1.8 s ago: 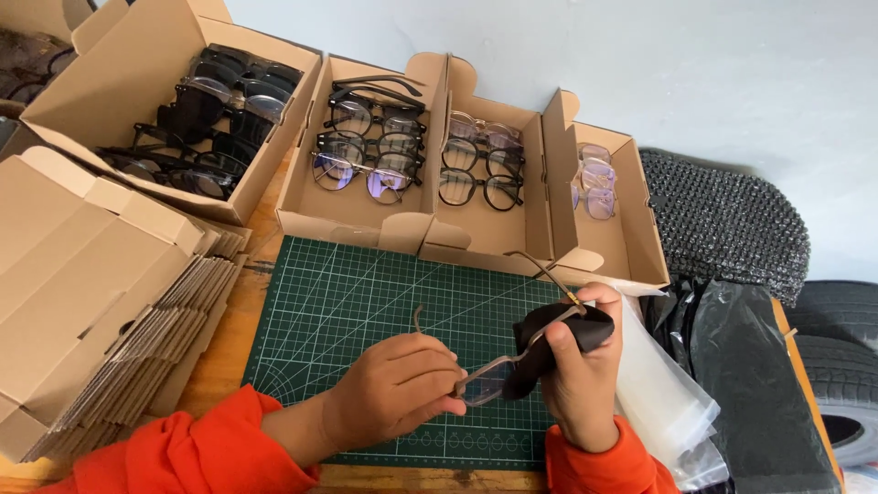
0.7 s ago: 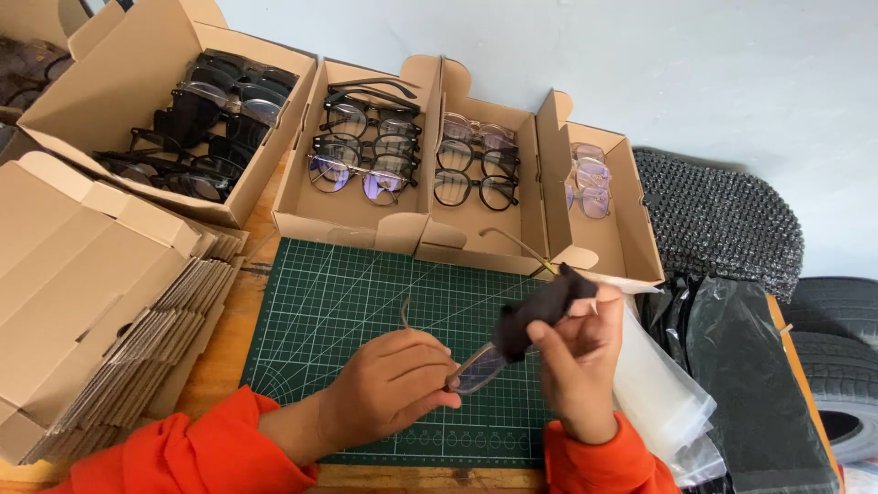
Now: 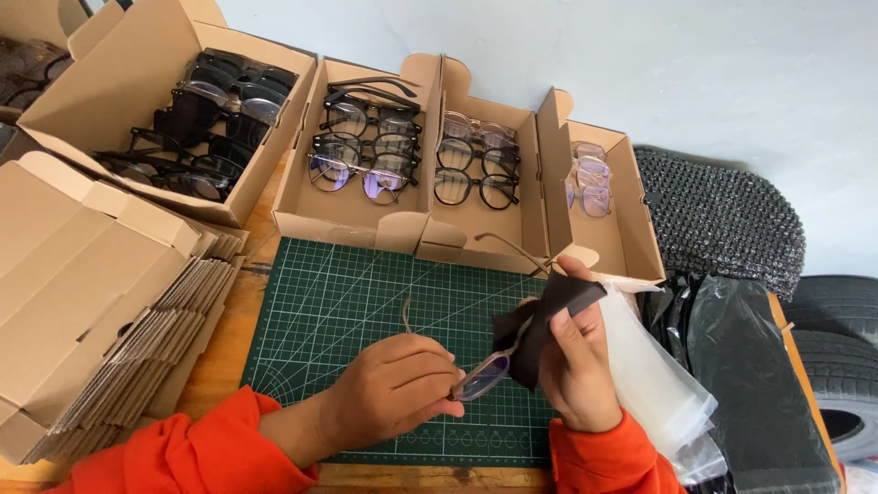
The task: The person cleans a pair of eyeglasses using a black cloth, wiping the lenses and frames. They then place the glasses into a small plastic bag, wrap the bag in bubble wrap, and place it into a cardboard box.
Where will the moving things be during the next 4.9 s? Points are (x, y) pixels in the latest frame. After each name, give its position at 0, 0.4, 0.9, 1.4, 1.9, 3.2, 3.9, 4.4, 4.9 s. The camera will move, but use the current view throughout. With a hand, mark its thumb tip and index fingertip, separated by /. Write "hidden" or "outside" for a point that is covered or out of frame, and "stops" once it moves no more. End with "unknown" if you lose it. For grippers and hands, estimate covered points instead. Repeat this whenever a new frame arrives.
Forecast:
brown-framed eyeglasses with gold hinges: (508, 351) (500, 363) (500, 350) (496, 347) (483, 330) (484, 303) (484, 298) (501, 323) (501, 325)
black cleaning cloth: (543, 321) (546, 331) (544, 318) (542, 317) (519, 309) (505, 322) (501, 327) (496, 355) (495, 357)
left hand: (467, 411)/(459, 383) (468, 415)/(459, 387) (458, 399)/(458, 374) (457, 395)/(455, 373) (452, 380)/(449, 364) (440, 360)/(441, 353) (441, 356)/(437, 352) (457, 382)/(451, 361) (461, 384)/(449, 369)
right hand: (556, 313)/(559, 260) (538, 333)/(574, 253) (536, 327)/(579, 249) (539, 322)/(576, 253) (516, 325)/(544, 250) (496, 333)/(478, 283) (498, 335)/(479, 279) (487, 351)/(479, 284) (488, 357)/(488, 286)

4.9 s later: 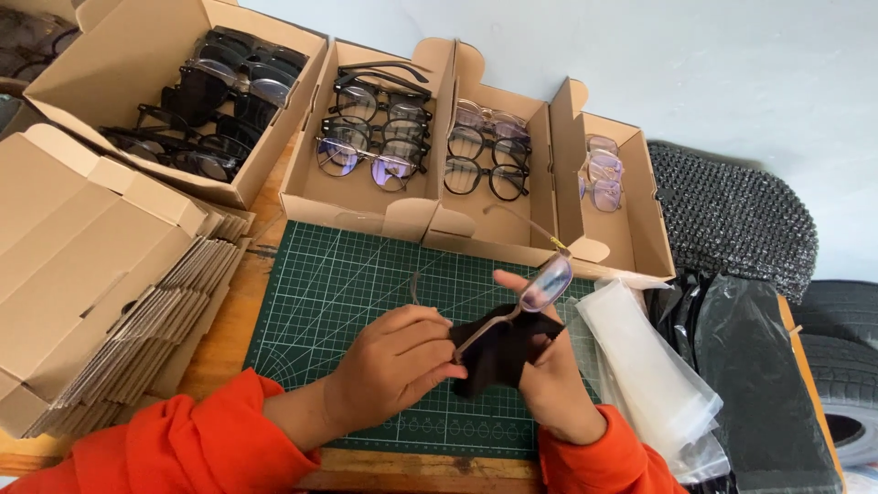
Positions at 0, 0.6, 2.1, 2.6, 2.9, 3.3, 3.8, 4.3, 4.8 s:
left hand: (466, 373)/(455, 358) (467, 366)/(457, 353) (465, 365)/(466, 347) (465, 366)/(465, 348) (460, 360)/(460, 354) (457, 357)/(457, 353) stops
right hand: (495, 347)/(496, 276) (496, 337)/(496, 277) (504, 332)/(498, 275) (508, 325)/(497, 275) (479, 346)/(478, 283) (478, 344)/(484, 281) (490, 340)/(491, 281) (485, 337)/(485, 287) (486, 335)/(485, 291)

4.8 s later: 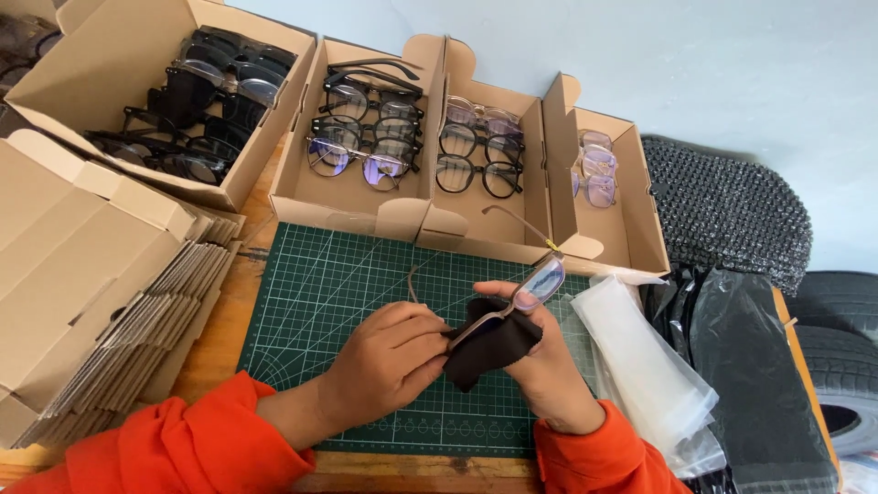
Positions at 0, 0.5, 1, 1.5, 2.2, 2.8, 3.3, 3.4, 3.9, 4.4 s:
left hand: (451, 354)/(452, 347) (452, 353)/(453, 349) (451, 355)/(454, 351) (451, 357)/(451, 353) (461, 365)/(461, 346) (453, 357)/(451, 353) (452, 357)/(452, 353) (459, 362)/(455, 347) (460, 368)/(456, 349) (459, 371)/(456, 350)
right hand: (479, 335)/(479, 291) (475, 336)/(478, 293) (479, 342)/(489, 286) (466, 344)/(469, 287) (489, 333)/(491, 278) (466, 346)/(471, 288) (466, 348)/(473, 289) (479, 338)/(484, 287) (498, 330)/(494, 281) (493, 334)/(493, 282)

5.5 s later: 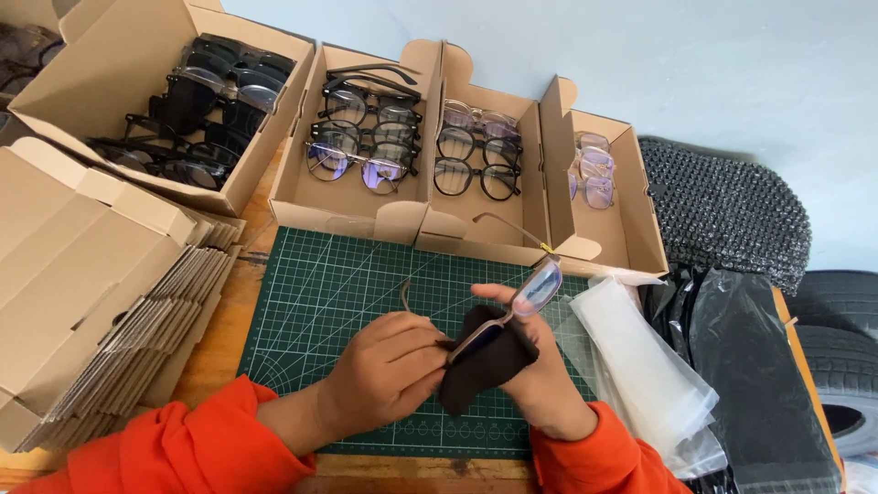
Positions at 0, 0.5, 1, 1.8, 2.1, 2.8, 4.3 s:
brown-framed eyeglasses with gold hinges: (503, 321) (496, 311) (496, 318) (488, 322) (492, 325) (490, 328) (474, 386)
black cleaning cloth: (487, 355) (504, 318) (529, 307) (528, 310) (528, 309) (537, 296) (544, 372)
left hand: (449, 364)/(450, 360) (450, 366)/(448, 358) (450, 370)/(450, 364) (432, 365)/(437, 364) (431, 364)/(438, 363) (420, 363)/(430, 364) (450, 365)/(457, 368)
right hand: (467, 353)/(473, 291) (523, 305)/(505, 271) (542, 301)/(540, 277) (526, 308)/(532, 254) (525, 320)/(533, 254) (559, 295)/(539, 252) (539, 379)/(525, 272)

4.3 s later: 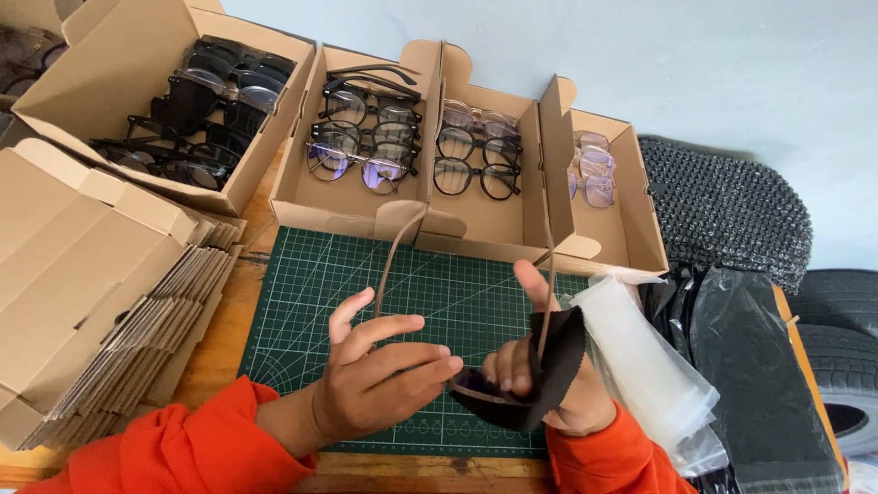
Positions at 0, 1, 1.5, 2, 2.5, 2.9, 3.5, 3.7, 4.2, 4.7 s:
brown-framed eyeglasses with gold hinges: (473, 384) (434, 359) (419, 341) (439, 389) (442, 386) (440, 366) (429, 339) (421, 329) (431, 345) (443, 364)
black cleaning cloth: (543, 370) (555, 329) (537, 300) (476, 319) (478, 325) (486, 310) (537, 284) (532, 283) (467, 335) (485, 332)
left hand: (449, 363)/(456, 366) (406, 329)/(443, 345) (406, 310)/(433, 324) (462, 386)/(465, 367) (470, 389)/(466, 368) (458, 375)/(456, 356) (440, 337)/(439, 324) (432, 326)/(429, 312) (441, 346)/(436, 330) (460, 377)/(456, 356)
right hand: (538, 377)/(525, 271) (573, 325)/(548, 253) (569, 296)/(544, 253) (477, 337)/(455, 284) (482, 326)/(464, 296) (490, 316)/(487, 282) (563, 292)/(564, 263) (561, 287)/(556, 256) (482, 322)/(456, 291) (477, 329)/(480, 283)

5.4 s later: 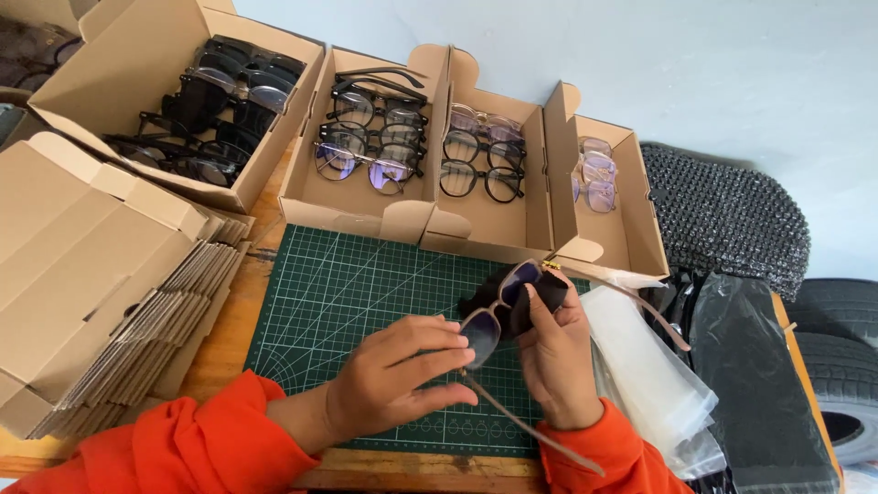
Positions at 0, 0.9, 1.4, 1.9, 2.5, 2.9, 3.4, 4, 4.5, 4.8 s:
left hand: (478, 403)/(469, 359) (458, 369)/(458, 358) (457, 369)/(457, 358) (459, 371)/(458, 360) (462, 371)/(460, 360) (461, 372)/(460, 359) (459, 369)/(460, 358) (460, 372)/(458, 362) (460, 375)/(458, 364) (455, 377)/(452, 367)
right hand: (532, 289)/(537, 269) (519, 298)/(531, 264) (513, 299)/(522, 264) (526, 294)/(532, 265) (526, 292)/(530, 264) stops

